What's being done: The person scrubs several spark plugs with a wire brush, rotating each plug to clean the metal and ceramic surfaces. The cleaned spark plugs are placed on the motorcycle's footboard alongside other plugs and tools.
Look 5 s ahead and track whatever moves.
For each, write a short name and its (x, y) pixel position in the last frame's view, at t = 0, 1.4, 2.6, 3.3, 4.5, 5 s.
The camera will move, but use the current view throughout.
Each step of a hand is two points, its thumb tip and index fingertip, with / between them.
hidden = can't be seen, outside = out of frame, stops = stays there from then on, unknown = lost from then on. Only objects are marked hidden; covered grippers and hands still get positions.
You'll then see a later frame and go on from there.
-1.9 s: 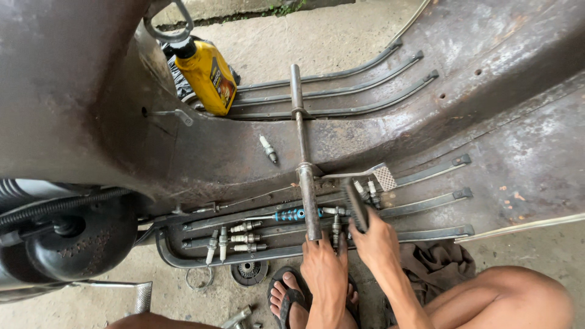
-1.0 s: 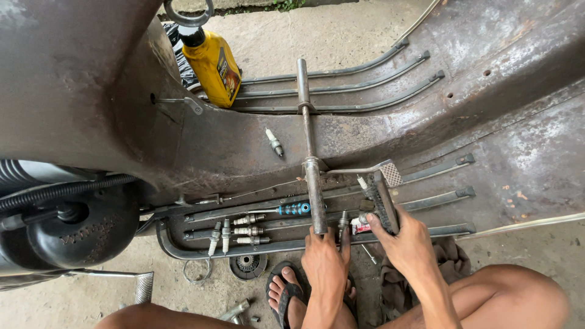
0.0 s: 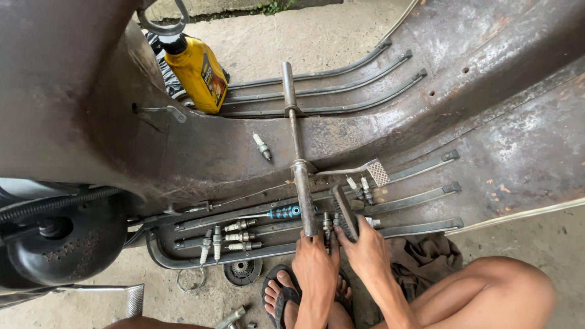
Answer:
wire brush: (346, 212) (412, 196) hidden (343, 213) (310, 221) (291, 229)
white ceramic spark plug: (367, 191) (380, 196) (212, 254) (222, 266) (241, 276) (235, 279)
left hand: (333, 235)/(322, 233) (346, 245)/(334, 239) (217, 263)/(215, 245) (215, 277)/(226, 258) (205, 284)/(239, 270) (226, 272)/(253, 275)
right hand: (337, 230)/(350, 222) (388, 205)/(390, 216) unknown

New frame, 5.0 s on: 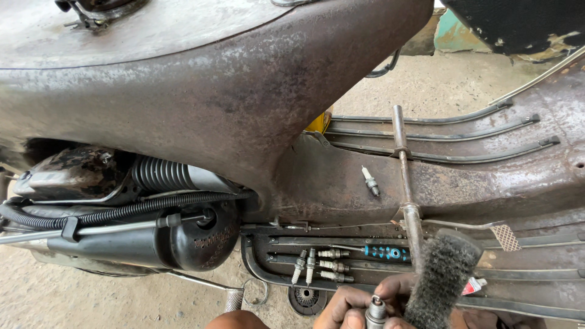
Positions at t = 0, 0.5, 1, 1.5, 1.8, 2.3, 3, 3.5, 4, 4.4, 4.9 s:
wire brush: (442, 277) (444, 281) (444, 283) (440, 284) (439, 284) (434, 275) (429, 276) (428, 276) (438, 272) (449, 267) (457, 275)
white ceramic spark plug: (376, 313) (377, 315) (374, 312) (372, 312) (372, 303) (367, 306) (368, 310) (369, 311) (377, 301) (385, 293) (380, 299)
left hand: (361, 303)/(384, 313) (357, 307)/(390, 317) (361, 313)/(393, 315) (354, 304)/(393, 318) (361, 312)/(370, 309) unknown
right hand: (433, 299)/(383, 294) (460, 284)/(381, 295) (429, 303)/(382, 298) unknown

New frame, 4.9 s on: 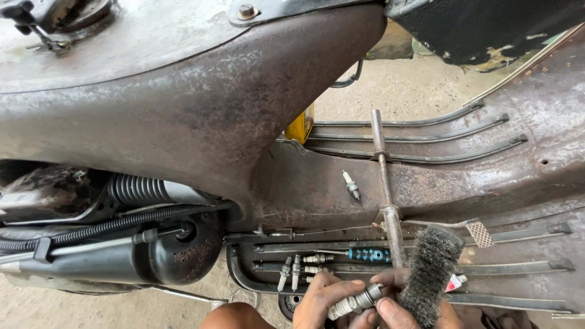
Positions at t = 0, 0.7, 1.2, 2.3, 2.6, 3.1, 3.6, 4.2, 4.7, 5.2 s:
wire brush: (431, 273) (433, 276) (427, 281) (427, 272) (426, 271) (420, 275) (426, 279) (424, 281) (425, 282) (420, 281)
white ceramic spark plug: (356, 302) (353, 313) (351, 316) (351, 306) (351, 306) (357, 301) (357, 312) (358, 314) (358, 313) (363, 304)
left hand: (377, 305)/(365, 286) (373, 322)/(355, 300) (365, 328)/(353, 307) (367, 319)/(347, 296) (364, 315)/(353, 303) (363, 306)/(359, 307) (367, 325)/(359, 302) (372, 319)/(358, 309) (366, 315)/(357, 304) (350, 307)/(353, 290)
right hand: (386, 304)/(375, 282) (383, 313)/(371, 286) (380, 319)/(365, 290) (382, 308)/(370, 280) (381, 306)/(370, 284) (377, 308)/(365, 287) (384, 315)/(368, 288) (380, 315)/(368, 294) (381, 317)/(367, 294) (375, 313)/(366, 288)

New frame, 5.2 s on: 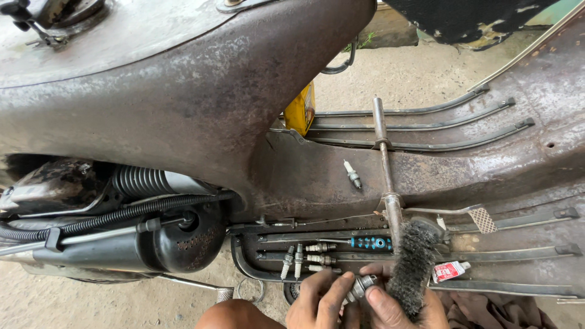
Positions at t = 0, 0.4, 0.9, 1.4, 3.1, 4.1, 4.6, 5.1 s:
wire brush: (417, 265) (426, 268) (427, 268) (388, 235) hidden (391, 251) (367, 252) (394, 257)
white ceramic spark plug: (360, 288) (359, 302) (355, 298) (339, 279) (313, 266) (339, 273) (322, 268) (326, 276)
left hand: (347, 292)/(350, 274) (369, 307)/(360, 278) (365, 312)/(356, 279) (346, 284)/(341, 267) (313, 264)/(320, 261) (347, 275)/(342, 261) (327, 273)/(323, 256) (337, 283)/(329, 261)
right hand: (373, 297)/(364, 273) (383, 301)/(368, 279) (381, 299)/(367, 279) (399, 276)/(395, 235) unknown

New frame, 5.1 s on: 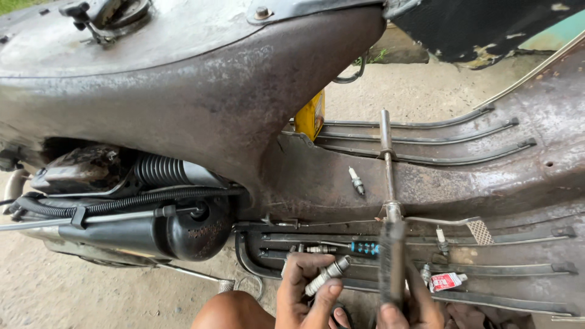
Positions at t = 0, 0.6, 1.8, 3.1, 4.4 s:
wire brush: (393, 263) (406, 250) hidden (378, 255) (356, 250)
white ceramic spark plug: (327, 275) (342, 287) (319, 264) (302, 260) (330, 276)
left hand: (338, 283)/(331, 262) (352, 303)/(355, 280) (323, 268)/(323, 252) (305, 268)/(304, 250) (339, 280)/(338, 263)
right hand: (387, 299)/(398, 253) (369, 287)/(359, 275) unknown

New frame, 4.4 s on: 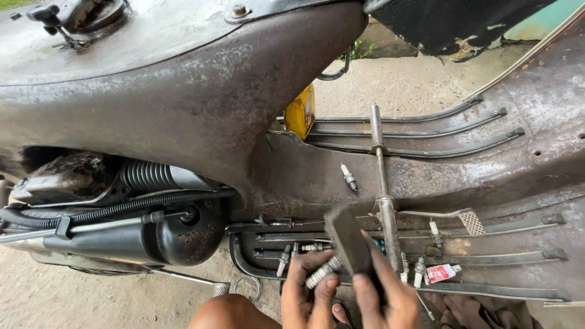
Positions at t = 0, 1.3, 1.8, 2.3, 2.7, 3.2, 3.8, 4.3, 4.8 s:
wire brush: (349, 244) (371, 244) (373, 254) (362, 268) (415, 249) (416, 255) (353, 260) (373, 260) hidden
white ceramic spark plug: (324, 271) (323, 268) (307, 263) (306, 268) (338, 281) (343, 282) (325, 276) (336, 269) (307, 264)
left hand: (332, 275)/(332, 258) (325, 273)/(327, 255) (306, 268)/(311, 252) (310, 276)/(308, 254) (347, 293)/(344, 268) (355, 294)/(348, 268) (336, 279)/(331, 266) (343, 275)/(338, 265) (309, 275)/(304, 261)
right hand: (362, 278)/(365, 239) (381, 279)/(385, 246) (379, 289)/(379, 250) (364, 303)/(358, 268) (369, 276)/(358, 259) (366, 282)/(364, 257) (372, 288)/(373, 255) (392, 290)/(395, 258) unknown

